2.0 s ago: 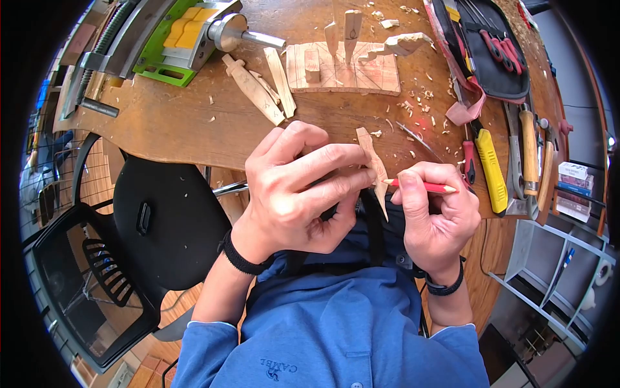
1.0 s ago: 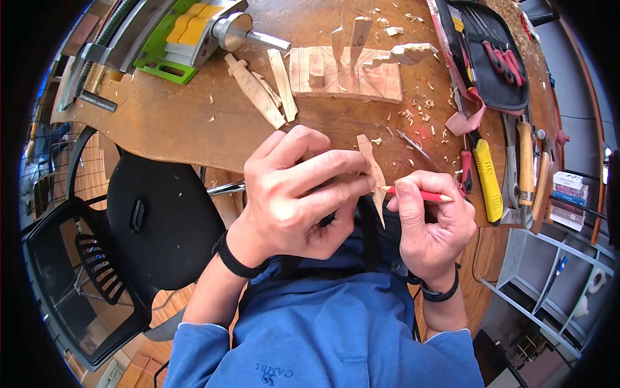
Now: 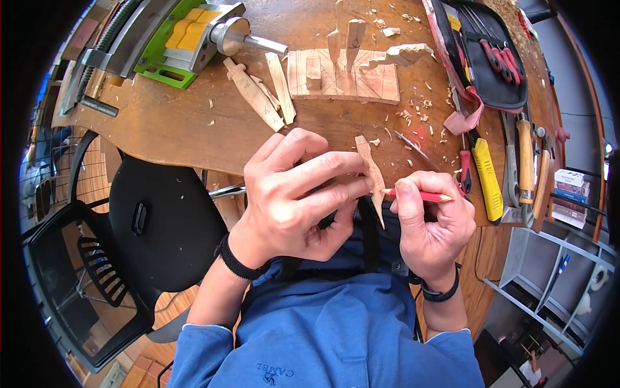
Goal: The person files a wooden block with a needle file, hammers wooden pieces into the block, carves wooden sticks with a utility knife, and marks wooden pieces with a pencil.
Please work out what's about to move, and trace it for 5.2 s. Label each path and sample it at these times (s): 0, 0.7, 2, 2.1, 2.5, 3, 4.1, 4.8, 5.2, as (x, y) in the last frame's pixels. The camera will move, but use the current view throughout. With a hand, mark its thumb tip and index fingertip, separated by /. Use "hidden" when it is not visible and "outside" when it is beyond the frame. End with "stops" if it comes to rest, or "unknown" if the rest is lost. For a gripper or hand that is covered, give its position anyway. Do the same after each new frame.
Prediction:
red pencil: (418, 195) (421, 195) (455, 195) (456, 194) (466, 192) stops
curved wooden toy knife: (374, 178) (374, 178) (367, 179) (361, 171) (349, 183) outside (394, 26) (399, 33) (398, 30)
left hand: (337, 199)/(368, 183) (337, 200)/(367, 184) (338, 171)/(372, 151) (342, 166)/(367, 151) (339, 173)/(346, 164) unknown
right hand: (397, 183)/(402, 186) (400, 181)/(406, 184) (442, 186)/(438, 185) (443, 185)/(440, 184) (459, 183)/(452, 184) (461, 185)/(454, 184) stops

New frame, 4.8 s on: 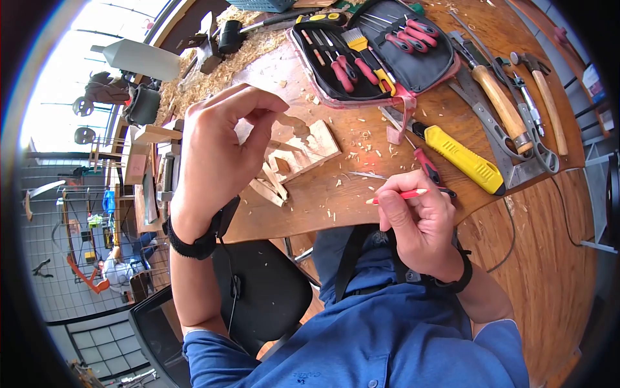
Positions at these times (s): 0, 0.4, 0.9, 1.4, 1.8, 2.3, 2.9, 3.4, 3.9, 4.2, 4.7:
red pencil: (397, 197) (397, 196) (344, 190) (321, 187) (319, 188) (318, 186) (318, 184) (323, 186) (336, 129) (318, 128) (343, 150)
wavy wooden toy dagger: (301, 135) (301, 135) (301, 135) (301, 135) (301, 135) (301, 135) (301, 135) (301, 135) (301, 135) (298, 135) (310, 162)
left hand: (266, 115)/(275, 107) (268, 110)/(276, 103) (266, 109)/(274, 101) (270, 106)/(277, 99) (271, 106)/(283, 97) (268, 106)/(279, 99) (271, 110)/(285, 101) (217, 167)/(217, 153) (303, 199)/(299, 163) (303, 198)/(300, 163) (305, 199)/(303, 175)
right hand: (379, 195)/(382, 195) (382, 194)/(381, 195) (346, 198)/(355, 187) (326, 199)/(337, 180) (324, 198)/(330, 176) (321, 196)/(329, 174) (322, 195)/(330, 176) (320, 199)/(325, 182) (316, 144)/(316, 126) (299, 136)/(294, 128) (303, 133)/(312, 139)

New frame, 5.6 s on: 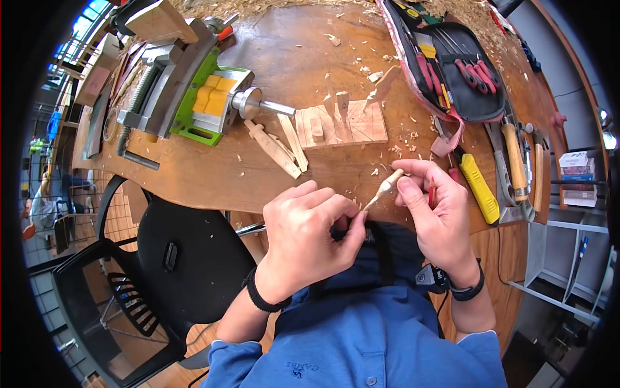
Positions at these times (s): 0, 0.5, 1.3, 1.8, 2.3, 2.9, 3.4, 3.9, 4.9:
red pencil: (432, 193) (446, 192) (381, 242) (455, 212) (416, 209) (406, 206) (405, 207) (404, 206) (410, 209)
wavy wooden toy dagger: (385, 187) (375, 185) (313, 180) (372, 202) (373, 198) stops
left hand: (354, 214)/(350, 217) (348, 207)/(389, 183) (288, 169)/(298, 154) (351, 212)/(374, 195) (348, 205)/(370, 184) (351, 201)/(366, 189) stops
right hand: (403, 179)/(397, 167) (424, 183)/(415, 167) (371, 213)/(358, 245) (479, 200)/(437, 182) (400, 205)/(398, 196) (391, 200)/(393, 200) (388, 202)/(391, 200) (385, 202)/(390, 198) (393, 202)/(396, 201)

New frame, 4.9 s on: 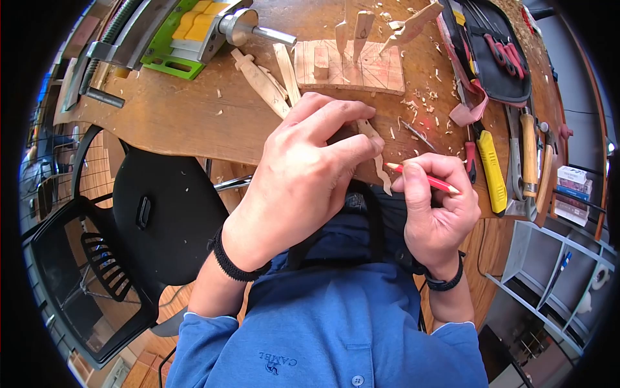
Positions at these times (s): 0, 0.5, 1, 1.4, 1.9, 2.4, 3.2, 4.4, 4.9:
right hand: (405, 166)/(408, 167) (397, 171)/(401, 168) (397, 171)/(401, 168) (395, 171)/(399, 166) (393, 172)/(399, 169) (393, 172)/(398, 167) (397, 171)/(401, 167) stops

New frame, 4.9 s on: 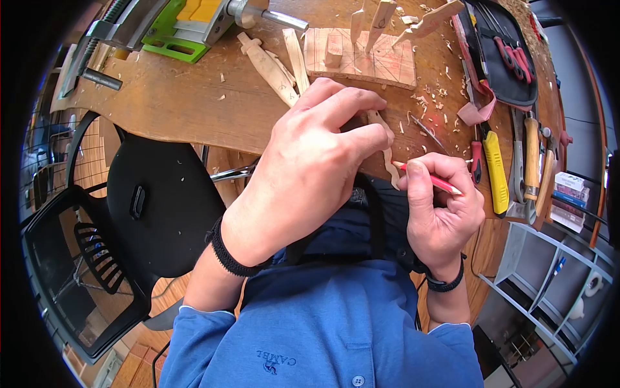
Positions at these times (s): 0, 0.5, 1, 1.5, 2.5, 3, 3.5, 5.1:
red pencil: (427, 178) (453, 178) (468, 176) (479, 177) (473, 178) stops
wavy wooden toy dagger: (387, 150) (387, 150) (379, 142) (389, 117) (411, 75) (418, 43) (428, 36) (409, 36)
left hand: (351, 149)/(381, 135) (351, 148)/(381, 136) (359, 138)/(407, 118) (363, 112)/(416, 96) (385, 52)/(448, 43) (399, 19)/(461, 27) (425, 12)/(455, 24) (418, 15)/(429, 8)
right hand: (408, 164)/(413, 165) (449, 164)/(445, 165) (467, 164)/(460, 165) (478, 167)/(469, 166) (470, 168)/(463, 164) stops

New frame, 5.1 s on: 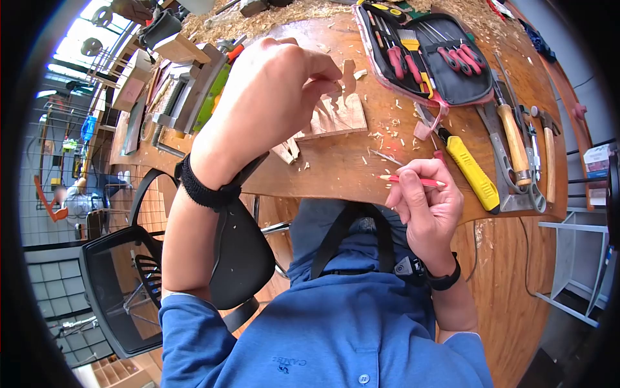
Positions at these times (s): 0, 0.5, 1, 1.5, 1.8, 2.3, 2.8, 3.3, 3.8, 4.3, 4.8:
red pencil: (414, 180) (413, 181) (412, 180) (422, 167) (400, 120) (379, 113) (360, 108) (360, 96) (352, 101) (359, 100) (356, 99)
wavy wooden toy dagger: (334, 98) (334, 100) (353, 110) (353, 110) (353, 110) (337, 97) (329, 100) (328, 100) (323, 103) (328, 102) (328, 100)
left hand: (325, 85)/(332, 75) (328, 85)/(334, 75) (285, 84)/(286, 57) (319, 176)/(322, 150) (337, 172)/(329, 135) (342, 172)/(330, 135) (335, 169)/(329, 136) stops
right hand: (406, 172)/(402, 172) (405, 172)/(402, 174) (405, 172)/(402, 174) (415, 150)/(409, 161) (377, 109)/(371, 93) (371, 99)/(343, 88) (356, 97)/(335, 87) (335, 93)/(343, 92) (338, 95)/(337, 95) (351, 94)/(340, 94) (346, 94)/(336, 87)

